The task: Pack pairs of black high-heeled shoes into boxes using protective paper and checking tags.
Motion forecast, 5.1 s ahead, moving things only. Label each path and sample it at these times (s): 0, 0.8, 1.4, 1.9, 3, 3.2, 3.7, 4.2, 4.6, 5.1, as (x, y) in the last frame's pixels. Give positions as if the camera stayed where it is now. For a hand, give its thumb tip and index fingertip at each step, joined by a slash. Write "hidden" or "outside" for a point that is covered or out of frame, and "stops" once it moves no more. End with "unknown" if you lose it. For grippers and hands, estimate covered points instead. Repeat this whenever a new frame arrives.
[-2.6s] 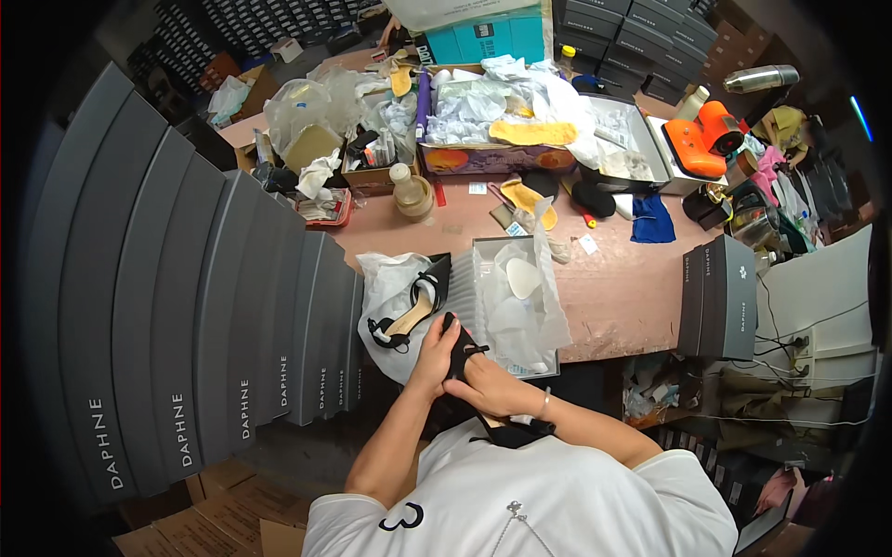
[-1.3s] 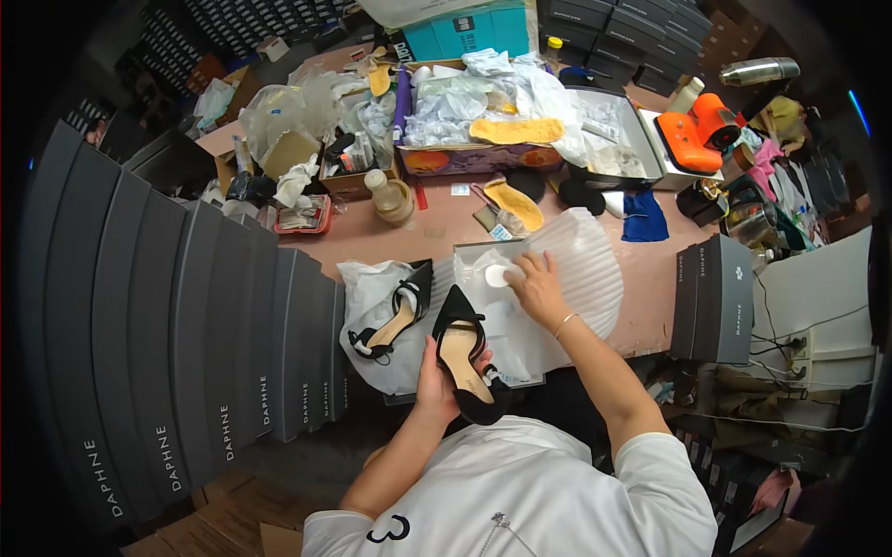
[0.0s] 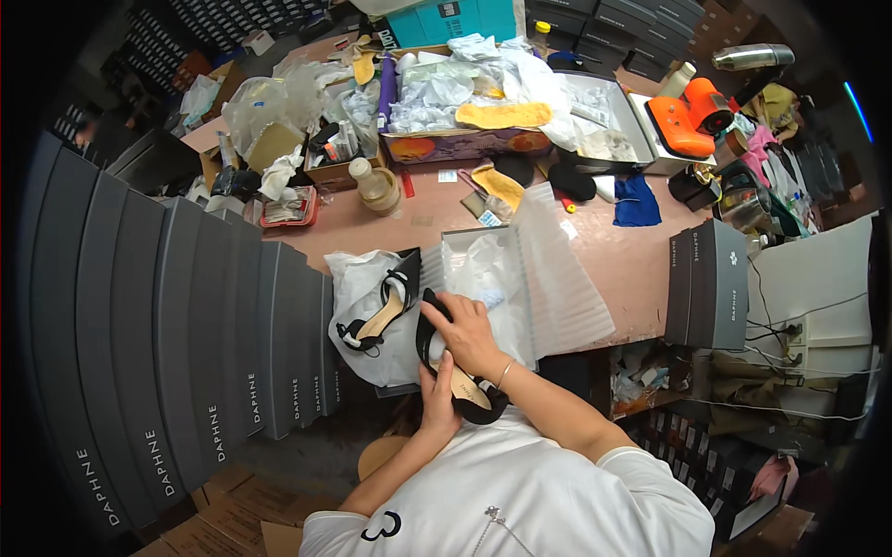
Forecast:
black high-heeled shoe: (457, 370) (448, 349) (354, 377) (352, 358) (389, 312) stops
black high-heeled shoe: (386, 304) (386, 304) (386, 304) (456, 299) (488, 317) (479, 318) (478, 325) (477, 325) (471, 331) (474, 335)
white shoe toe insert: (438, 344) (443, 334) (343, 364) (339, 357) (404, 292) (404, 292) hidden hidden hidden hidden
left hand: (439, 352)/(443, 343) (435, 348)/(443, 341) (355, 387)/(359, 375) (356, 365)/(382, 364) (404, 315)/(396, 300) (464, 351)/(461, 339) (470, 352)/(466, 349) (453, 362)/(449, 351) (461, 355)/(458, 349) (438, 347)/(451, 339)
right hand: (448, 338)/(429, 309) (455, 348)/(453, 329) (396, 318)/(400, 323) (460, 298)/(443, 310) (495, 325)/(480, 325) (488, 323)/(474, 319) (486, 331)/(473, 319) (483, 331)/(469, 323) (475, 336)/(470, 317) (477, 343)/(463, 338)

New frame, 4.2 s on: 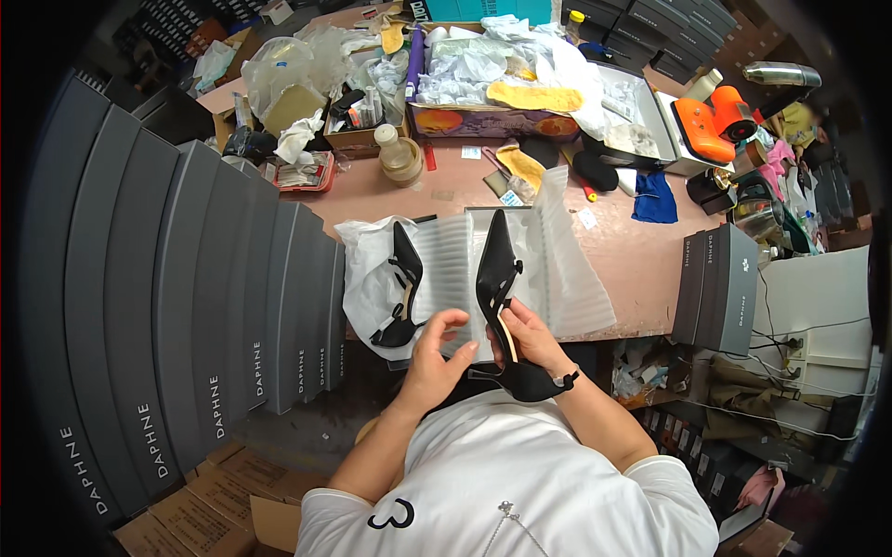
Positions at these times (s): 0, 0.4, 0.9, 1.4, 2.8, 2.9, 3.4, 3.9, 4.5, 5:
black high-heeled shoe: (500, 304) (494, 309) (497, 313) (463, 319) (462, 331) (464, 331) (443, 314) (441, 317) (455, 306) (473, 333)
left hand: (473, 339)/(469, 329) (481, 334)/(477, 327) (459, 323)/(471, 317) (438, 304)/(458, 295) (438, 323)/(454, 316) (435, 321)/(455, 318) (413, 307)/(435, 297) (411, 292)/(431, 286) (426, 295)/(442, 284) (456, 310)/(482, 306)
right hand: (505, 310)/(489, 302) (497, 315)/(491, 295) (498, 323)/(483, 317) (478, 352)/(473, 348) (496, 386)/(500, 388) (498, 374)/(504, 380) (491, 358)/(483, 347) (475, 408)/(464, 366) (510, 376)/(472, 333) (517, 366)/(476, 348)

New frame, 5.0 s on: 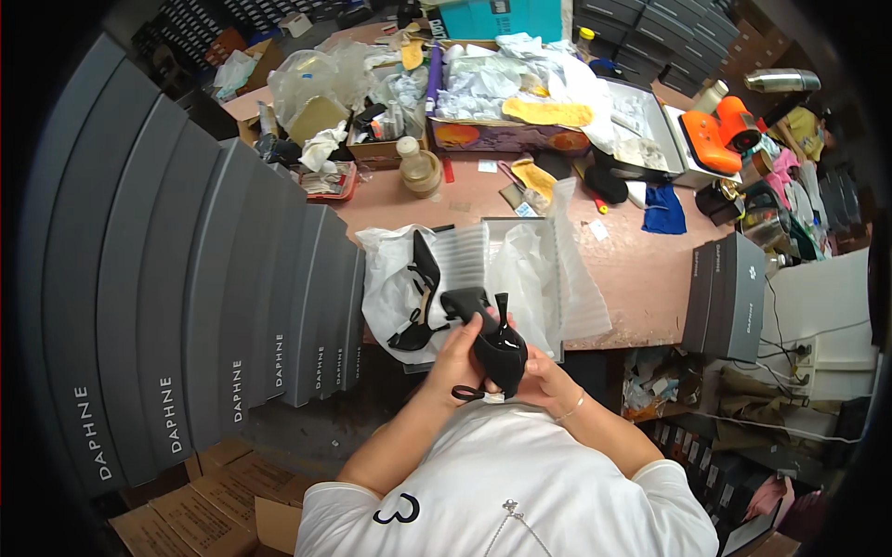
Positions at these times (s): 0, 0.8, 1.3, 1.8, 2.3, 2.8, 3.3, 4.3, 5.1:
black high-heeled shoe: (422, 288) (426, 276) (501, 305) (518, 314) (517, 280) (505, 288) (491, 323) (690, 255) (706, 351)
black high-heeled shoe: (488, 334) (525, 296) (540, 320) (569, 308) (610, 277) stops
white protective shoe bag: (524, 276) (524, 276) (524, 276) (524, 276) (524, 276) (524, 276) (524, 276) (607, 236) (643, 245)
left hand: (472, 312)/(497, 310) (431, 312)/(421, 305) (467, 334)/(492, 332) (479, 339)/(501, 330) (497, 342)/(501, 315) (481, 323)/(486, 310) (483, 313)/(507, 306) (526, 207)/(503, 208) (519, 228)/(539, 198)
right hand: (530, 365)/(491, 349) (541, 306)/(518, 310) (533, 336)/(523, 344) (564, 325)/(557, 337) (620, 274)/(619, 281) (522, 335)/(510, 312) (518, 342)/(495, 332) (622, 345)/(605, 294) (657, 392)/(612, 358)

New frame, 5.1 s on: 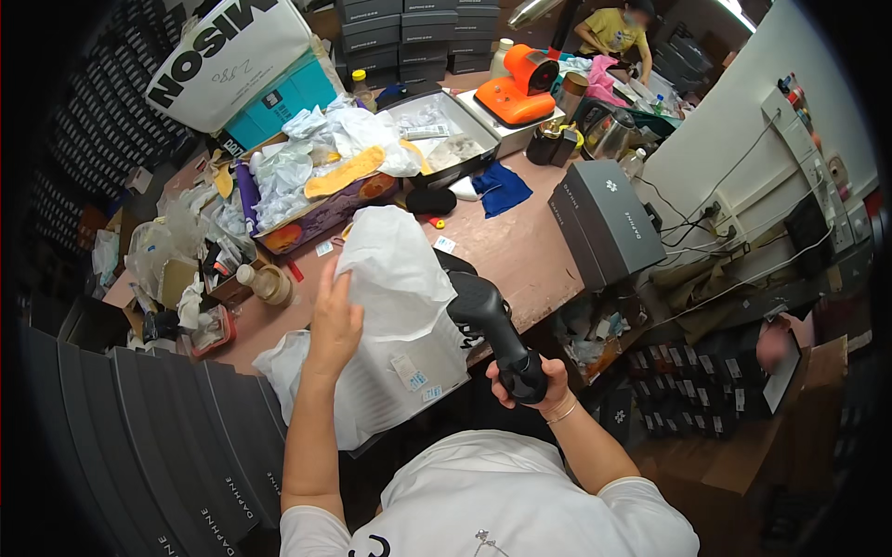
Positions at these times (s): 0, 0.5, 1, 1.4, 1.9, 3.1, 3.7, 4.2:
black high-heeled shoe: (498, 331) (438, 361) (439, 329) (384, 343) (468, 360) (394, 348) hidden hidden
black high-heeled shoe: (454, 270) (454, 270) (454, 270) (454, 270) (454, 270) (454, 270) (454, 270) (468, 292)
white ribbed foam sheet: (390, 376) (390, 376) (390, 376) (390, 376) (390, 376) (362, 364) (403, 320) (420, 309)
white protective shoe bag: (394, 273) (372, 291) (441, 333) (402, 349) (468, 342) (395, 350) hidden hidden
left hand: (343, 301)/(344, 267) (387, 365)/(392, 325) (459, 434)/(473, 403) (356, 386)/(363, 361) (471, 403)/(453, 369) (393, 415)/(398, 415) (424, 377)/(407, 353) (417, 343)/(411, 328)
right hand: (552, 360)/(493, 356) (478, 384)/(449, 347) (431, 339)/(424, 306) (394, 355)/(404, 308) (488, 331)/(470, 325) (408, 382)/(416, 369) (404, 286)/(396, 280) (483, 351)/(481, 320)

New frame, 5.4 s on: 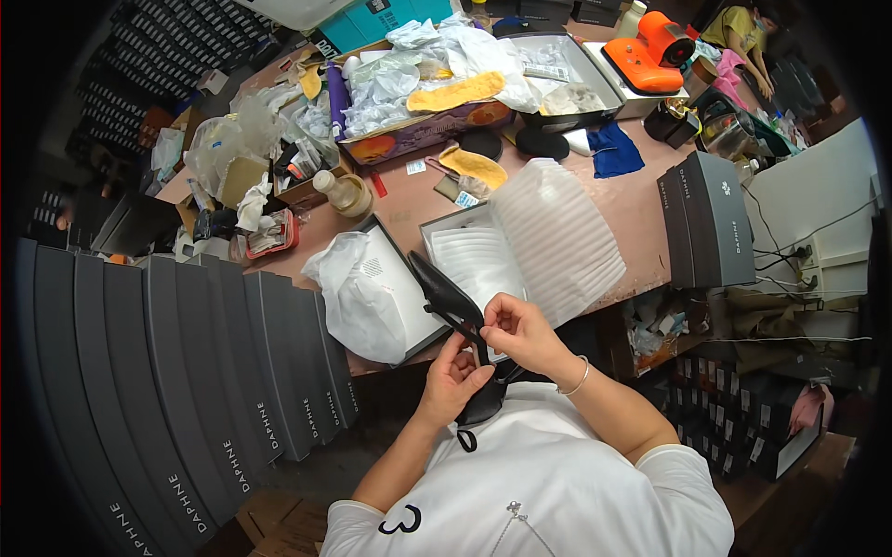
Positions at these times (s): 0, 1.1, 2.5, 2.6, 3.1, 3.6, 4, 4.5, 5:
black high-heeled shoe: (464, 331) (497, 362) (488, 370) (491, 365) (488, 369) stops
left hand: (491, 370)/(476, 325) (472, 371)/(470, 350) (482, 379)/(468, 369) (471, 372)/(463, 358) (478, 368)/(489, 366) (479, 373)/(488, 367) (479, 375)/(486, 371) (476, 373)/(483, 368) (478, 373)/(486, 359)
right hand: (484, 334)/(490, 328) (487, 317)/(481, 284) (475, 328)/(471, 289) (475, 327)/(471, 286) (471, 332)/(468, 288) stops

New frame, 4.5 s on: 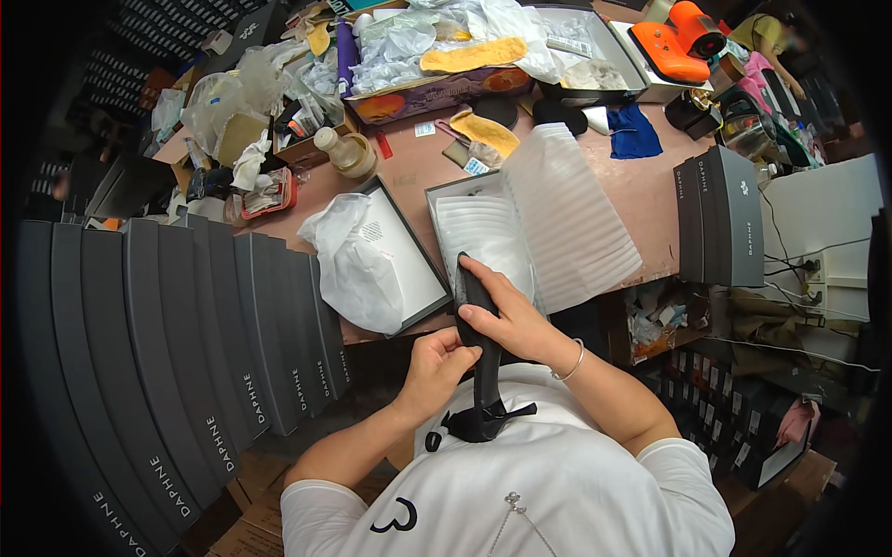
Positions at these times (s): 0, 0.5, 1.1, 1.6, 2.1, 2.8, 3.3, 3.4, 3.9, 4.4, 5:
black high-heeled shoe: (484, 348) (486, 350) (486, 352) (472, 345) (454, 264) (424, 238) (405, 270) (406, 267) (401, 276) (406, 314) (424, 334)
small grey cleaning rag: (484, 153) (484, 153) (484, 153) (484, 153) (484, 153) (416, 137) hidden hidden hidden hidden (489, 334)
small clear plastic bottle: (340, 149) (340, 149) (340, 149) (340, 149) (340, 149) (340, 149) (333, 149) (333, 148) (347, 126) (326, 152) (322, 157)
left hand: (477, 352)/(485, 347) (479, 353)/(488, 338) (474, 343)/(486, 333) (449, 338)/(475, 332) (439, 259)/(472, 261) (408, 238)/(446, 236) (389, 270)/(425, 261) (393, 270)/(427, 263) (390, 283)/(423, 274) (406, 320)/(434, 319) (422, 339)/(444, 336)
right hand: (466, 312)/(468, 260) (469, 309)/(470, 262) (476, 300)/(467, 270) (458, 304)/(445, 264) (513, 160)/(515, 150) (408, 132)/(416, 133) (335, 141)/(329, 133) (337, 144)/(331, 135) (366, 119)/(372, 102) (334, 147)/(332, 138) (488, 330)/(487, 326)

